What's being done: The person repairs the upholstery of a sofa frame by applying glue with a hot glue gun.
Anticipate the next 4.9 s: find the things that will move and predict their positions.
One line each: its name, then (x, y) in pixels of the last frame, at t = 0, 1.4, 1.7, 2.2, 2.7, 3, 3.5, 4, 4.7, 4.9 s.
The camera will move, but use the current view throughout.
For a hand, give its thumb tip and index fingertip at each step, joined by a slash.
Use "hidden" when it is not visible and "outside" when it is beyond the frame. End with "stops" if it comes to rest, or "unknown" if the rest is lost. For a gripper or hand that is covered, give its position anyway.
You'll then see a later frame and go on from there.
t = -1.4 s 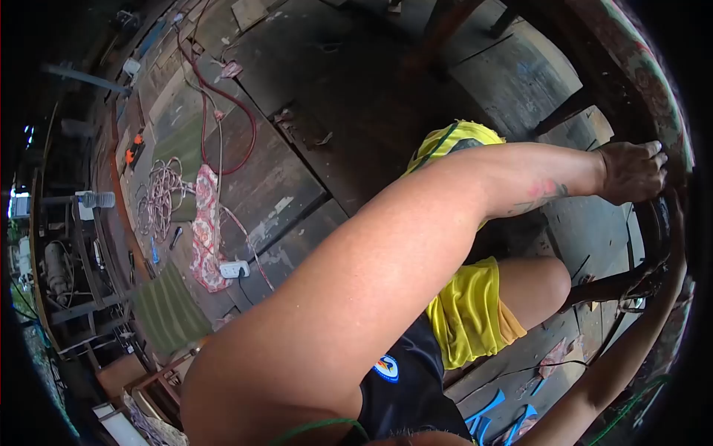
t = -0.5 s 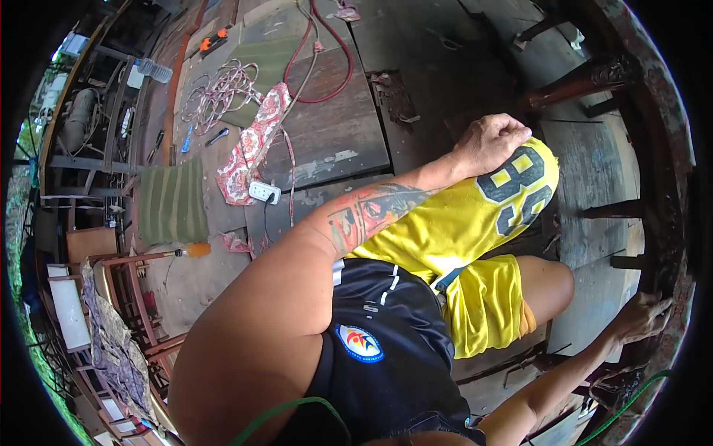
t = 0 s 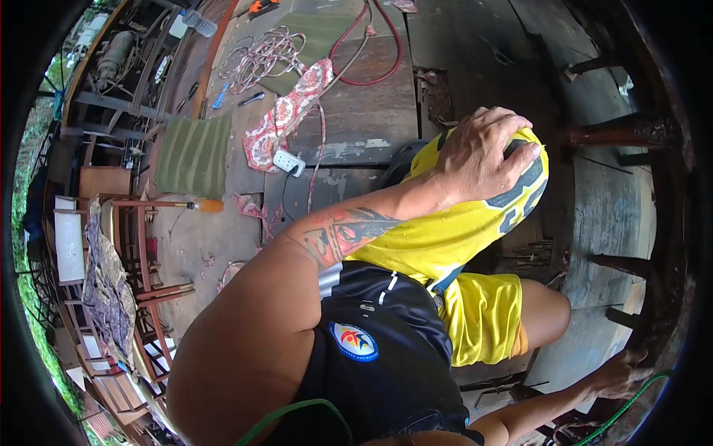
left hand: (531, 149)/(524, 129) (478, 128)/(482, 115) (466, 107)/(467, 103) (384, 126)/(372, 122) (241, 212)/(242, 222) (183, 242)/(188, 248) (170, 309)/(198, 322) (74, 133)/(71, 142) (70, 87)/(68, 90) (68, 85)/(66, 88)
right hand: (647, 348)/(651, 367) (638, 352)/(648, 380) (639, 346)/(652, 371) (567, 286)/(572, 293) (617, 322)/(607, 329) (503, 55)/(514, 81) outside outside outside outside

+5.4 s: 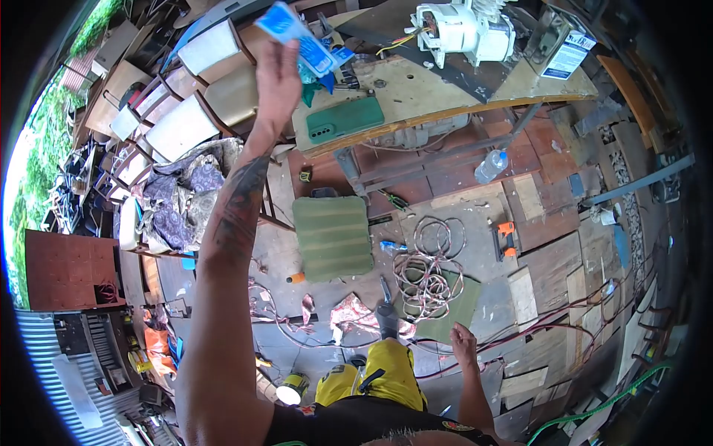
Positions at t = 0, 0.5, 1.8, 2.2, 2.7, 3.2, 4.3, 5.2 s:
pack of glue sticks in blue and clear wrapper: (296, 39) (301, 288) (227, 426) (223, 424) (232, 424) (257, 445) outside outside
left hand: (298, 46)/(297, 41) (299, 294)/(291, 270) (217, 412)/(218, 383) (228, 426)/(224, 419) (234, 428)/(231, 417) (248, 437)/(246, 425) outside/(263, 440) outside/(259, 433)
right hand: (453, 331)/(456, 325) (373, 308)/(363, 296) (233, 427)/(225, 421) (229, 424)/(224, 418) (242, 423)/(239, 421) (249, 432)/(247, 428) (233, 436)/(230, 436) outside

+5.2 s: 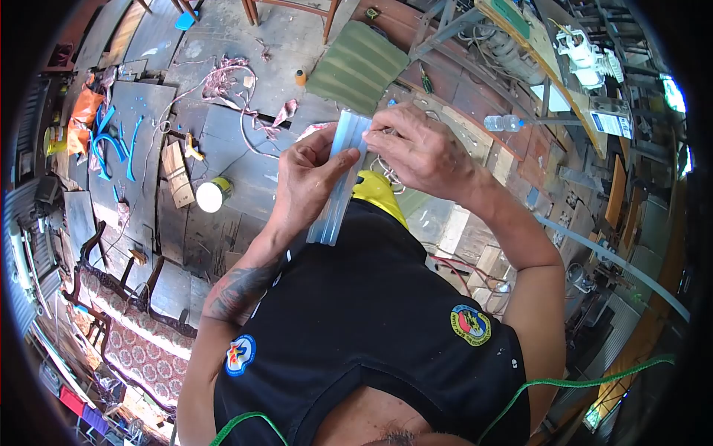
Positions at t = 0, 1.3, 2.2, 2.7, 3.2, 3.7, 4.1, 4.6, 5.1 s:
pack of glue sticks in blue and clear wrapper: (340, 178) (350, 187) (330, 165) (339, 166) (357, 197) (349, 160) (337, 150) (310, 195) (304, 202)
left hand: (358, 152)/(356, 130) (359, 167)/(355, 127) (336, 141)/(334, 139) (339, 153)/(334, 154) (359, 210)/(335, 193) (347, 150)/(336, 150) (325, 123)/(330, 118) (300, 146)/(317, 172) (301, 138)/(313, 154)
right hand: (381, 151)/(378, 137) (350, 179)/(348, 188) (351, 147)/(349, 143) (359, 155)/(358, 145) (377, 207)/(388, 202) (376, 152)/(376, 157) (354, 144)/(358, 125) (326, 179)/(324, 170) (311, 195)/(316, 188)

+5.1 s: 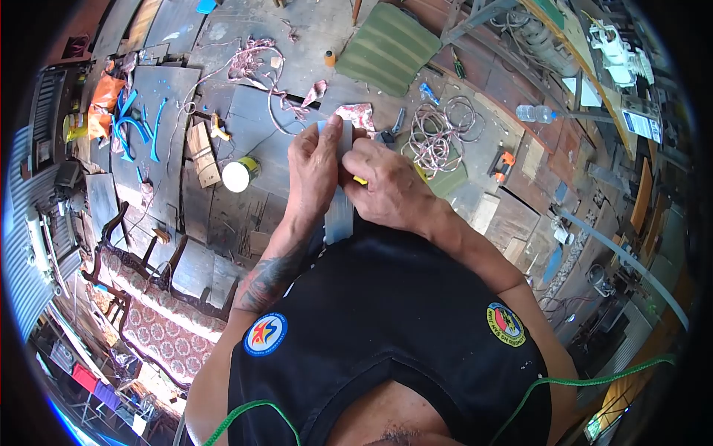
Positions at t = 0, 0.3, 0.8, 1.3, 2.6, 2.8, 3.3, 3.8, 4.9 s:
pack of glue sticks in blue and clear wrapper: (339, 184) (329, 166) (360, 164) (386, 152) (447, 120) (450, 119) (406, 125) (386, 125) (390, 145)
left hand: (337, 116)/(350, 133) (297, 107)/(324, 108) (368, 115)/(379, 111) (403, 111)/(409, 119) (435, 84)/(423, 77) (435, 78)/(423, 75) (397, 54)/(410, 64) (361, 71)/(360, 77) (365, 67)/(397, 71)
right hand: (346, 177)/(352, 169) (355, 199)/(360, 188) (383, 104)/(376, 108) (413, 96)/(402, 104) (554, 60)/(511, 47) (588, 75)/(552, 50) (484, 48)/(444, 25) (515, 79)/(483, 73) (460, 47)/(430, 38)

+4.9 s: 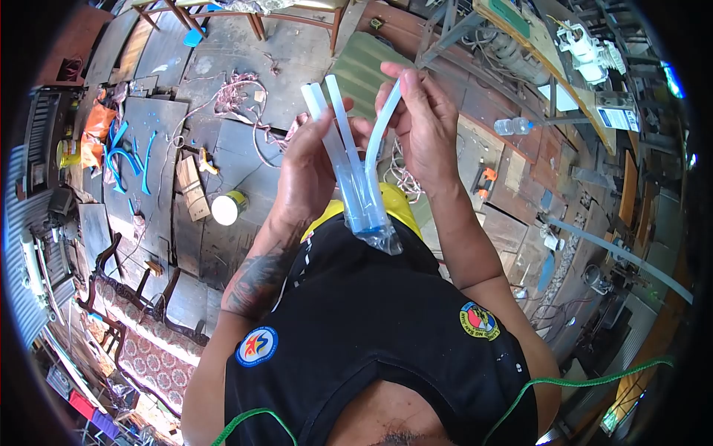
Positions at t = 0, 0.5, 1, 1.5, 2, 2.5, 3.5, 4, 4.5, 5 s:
pack of glue sticks in blue and clear wrapper: (352, 173) (344, 202) (373, 219) (376, 202) (318, 170) (313, 170) (352, 178) (373, 166) (403, 160) (373, 184)
left hand: (325, 105)/(356, 105) (362, 171)/(367, 184) (382, 231)/(366, 224) (386, 211)/(369, 202) (327, 126)/(324, 147) (317, 126)/(318, 145) (354, 160)/(344, 148) (371, 193)/(358, 153) (378, 241)/(380, 175) (337, 197)/(385, 196)
right hand: (408, 76)/(384, 70) (374, 198)/(396, 187) (420, 273)/(451, 258) (418, 230)/(427, 232) (385, 210)/(407, 222) (395, 222)/(418, 231) (426, 92)/(398, 107) (431, 71)/(409, 83) (529, 77)/(477, 79) (483, 89)/(417, 91)

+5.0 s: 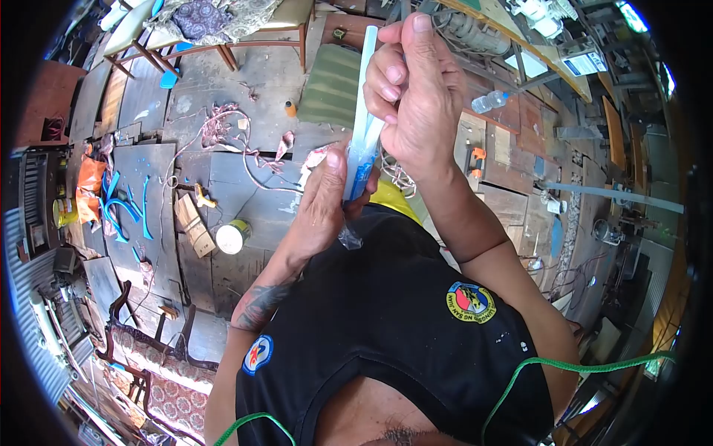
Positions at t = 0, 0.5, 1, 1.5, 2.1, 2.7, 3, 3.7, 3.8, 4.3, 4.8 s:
pack of glue sticks in blue and clear wrapper: (364, 125) (359, 132) (353, 133) (355, 112) (371, 105) (354, 138) (354, 142) (292, 105) (291, 103) (309, 98) (292, 121)
translucent white glue stick: hidden hidden hidden hidden hidden hidden hidden (370, 72) (359, 76) (379, 76) (333, 130)
left hand: (336, 148)/(379, 151) (332, 170)/(369, 171) (314, 166)/(358, 205) (307, 144)/(365, 143) (316, 169)/(368, 169) (337, 118)/(373, 130) (355, 122)/(380, 128) (294, 81)/(307, 92) (293, 80)/(309, 91) (317, 99)/(322, 108) (274, 100)/(296, 103)
right hand: (427, 21)/(380, 37) (409, 33)/(373, 32) (392, 10)/(365, 31) (418, 5)/(376, 9) outside/(413, 5) (399, 16)/(351, 32) (396, 24)/(350, 18) (362, 86)/(347, 82) (350, 98)/(337, 88) (401, 57)/(383, 61) (330, 147)/(333, 141)

